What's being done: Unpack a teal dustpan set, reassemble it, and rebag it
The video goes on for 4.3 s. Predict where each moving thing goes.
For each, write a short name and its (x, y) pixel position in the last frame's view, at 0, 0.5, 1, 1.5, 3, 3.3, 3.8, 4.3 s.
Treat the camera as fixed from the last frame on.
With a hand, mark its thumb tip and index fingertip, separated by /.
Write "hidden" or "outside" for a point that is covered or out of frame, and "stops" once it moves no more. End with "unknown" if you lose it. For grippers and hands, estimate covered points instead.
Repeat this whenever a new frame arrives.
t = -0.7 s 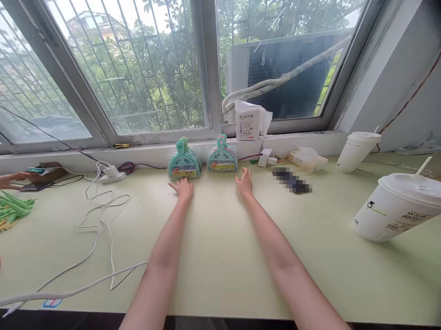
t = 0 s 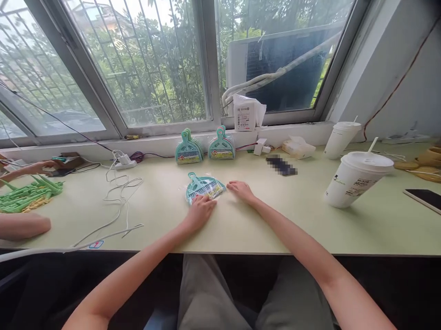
teal dustpan: (203, 188) (241, 177) (236, 182) (230, 171) (239, 181) (254, 172) (240, 178) (238, 182)
teal hand brush: (202, 187) (241, 176) (235, 182) (229, 171) (238, 180) (253, 171) (240, 177) (236, 183)
colorful label card: (209, 193) (255, 179) (247, 190) (242, 173) (254, 186) (267, 176) (251, 187) (322, 199)
clear plastic bag: (205, 189) (240, 178) (238, 182) (232, 171) (233, 184) (189, 167) (179, 172) (179, 172)
left hand: (210, 206)/(218, 203) (253, 188)/(258, 186) (228, 183)/(226, 183) (224, 177)/(221, 177) (224, 187)/(224, 184) (189, 177)/(184, 175) (235, 175)/(233, 172) (227, 176)/(227, 173)
right hand: (228, 185)/(227, 187) (256, 178)/(263, 174) (255, 175)/(259, 170) (251, 175)/(251, 177) (254, 176)/(254, 176) (269, 172)/(270, 172) (253, 178)/(254, 179) (280, 170)/(275, 169)

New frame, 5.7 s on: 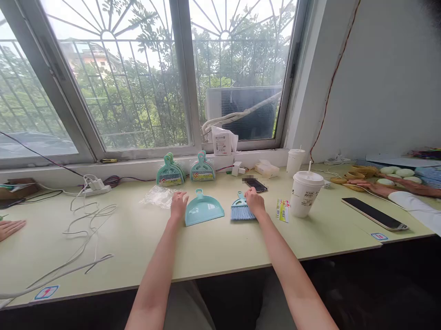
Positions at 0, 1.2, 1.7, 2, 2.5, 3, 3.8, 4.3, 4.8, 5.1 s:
large white printed cup with lid and straw: (305, 193) (318, 209) (320, 288) outside outside outside outside outside stops
left hand: (187, 196)/(187, 195) (188, 197)/(188, 194) (189, 200)/(192, 193) (190, 200)/(193, 193) (188, 199)/(192, 192) (189, 199)/(188, 185) (188, 201)/(190, 187) (188, 201)/(191, 187) (190, 196)/(192, 196) (190, 196)/(192, 195)
right hand: (247, 194)/(246, 198) (306, 209)/(322, 194) unknown

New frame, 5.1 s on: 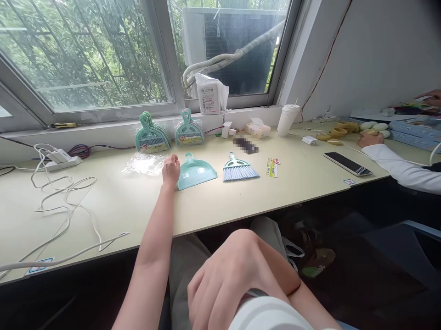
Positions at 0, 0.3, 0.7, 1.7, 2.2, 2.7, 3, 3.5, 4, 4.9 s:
large white printed cup with lid and straw: (267, 315) (265, 312) (266, 311) (307, 204) (318, 176) (307, 157) (304, 150) stops

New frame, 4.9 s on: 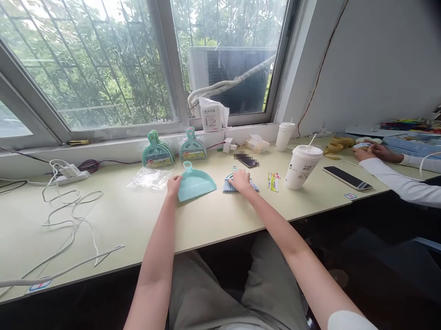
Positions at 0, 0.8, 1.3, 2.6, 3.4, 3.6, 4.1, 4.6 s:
teal dustpan: (195, 183) (199, 191) (216, 184) (219, 182) (212, 174) (207, 175) stops
teal hand brush: (238, 182) (230, 183) (217, 183) (220, 180) (210, 176) stops
colorful label card: (274, 182) (274, 182) (274, 182) (274, 182) (265, 184) (263, 184) (253, 208) (209, 177)
left hand: (183, 177)/(184, 179) (185, 183)/(184, 185) (206, 183)/(205, 178) (202, 186)/(207, 186) (205, 176)/(204, 174) (197, 171)/(198, 174) (195, 171)/(197, 174) (203, 172)/(206, 172)
right hand: (230, 179)/(236, 176) (223, 179)/(222, 173) (213, 182)/(211, 177) (216, 182)/(214, 180) (255, 176)/(256, 171) (263, 197)/(262, 190) (264, 209)/(256, 199) (216, 177)/(213, 174)

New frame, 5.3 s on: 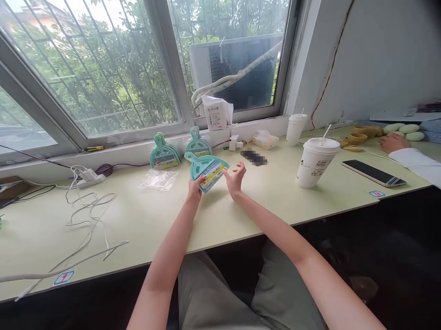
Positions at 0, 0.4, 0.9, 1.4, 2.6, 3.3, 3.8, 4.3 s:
colorful label card: (213, 177) (213, 172) (217, 172) (218, 173) (219, 174) stops
clear plastic bag: (158, 180) (158, 180) (158, 180) (158, 180) (158, 180) (158, 180) (155, 181) (179, 175)
left hand: (207, 176)/(203, 171) (206, 172)/(202, 170) (209, 176)/(206, 168) (212, 178)/(207, 164) (212, 178)/(207, 164) (211, 179)/(209, 169) (179, 184)/(177, 174) (173, 182)/(180, 175)
right hand: (223, 172)/(231, 163) (216, 172)/(216, 168) (221, 173)/(222, 170) (220, 170)/(220, 170) (221, 174)/(223, 171) stops

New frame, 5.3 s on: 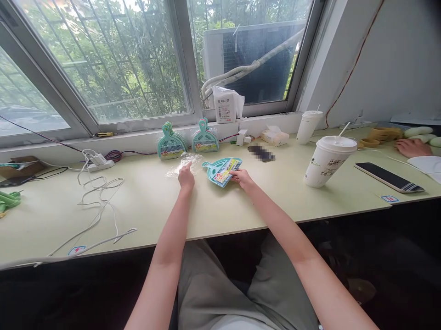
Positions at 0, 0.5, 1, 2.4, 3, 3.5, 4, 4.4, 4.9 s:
teal dustpan: (222, 171) (217, 171) (221, 165) (220, 157) (224, 154) (229, 153) (231, 155) (226, 155) (226, 156)
teal hand brush: (222, 171) (217, 171) (221, 165) (220, 157) (224, 154) (228, 154) (230, 156) (226, 155) (226, 156)
colorful label card: (227, 172) (223, 172) (225, 168) (225, 165) (230, 163) stops
clear plastic bag: (186, 166) (190, 163) (203, 153) (206, 141) (212, 145) (223, 144) (227, 145) (219, 148) (221, 155)
left hand: (186, 173)/(191, 162) (193, 172)/(199, 160) (207, 166)/(210, 156) (213, 159)/(211, 158) (221, 166)/(217, 160) (225, 167)/(220, 161) (227, 169)/(222, 159) (223, 168)/(222, 161) (216, 164)/(222, 160)
right hand: (229, 172)/(230, 169) (226, 172)/(226, 169) (227, 169)/(228, 166) (227, 164)/(228, 162) (230, 164)/(232, 161) (240, 159)/(236, 160) (246, 154)/(236, 159) (234, 164)/(231, 162) (233, 164)/(233, 162)

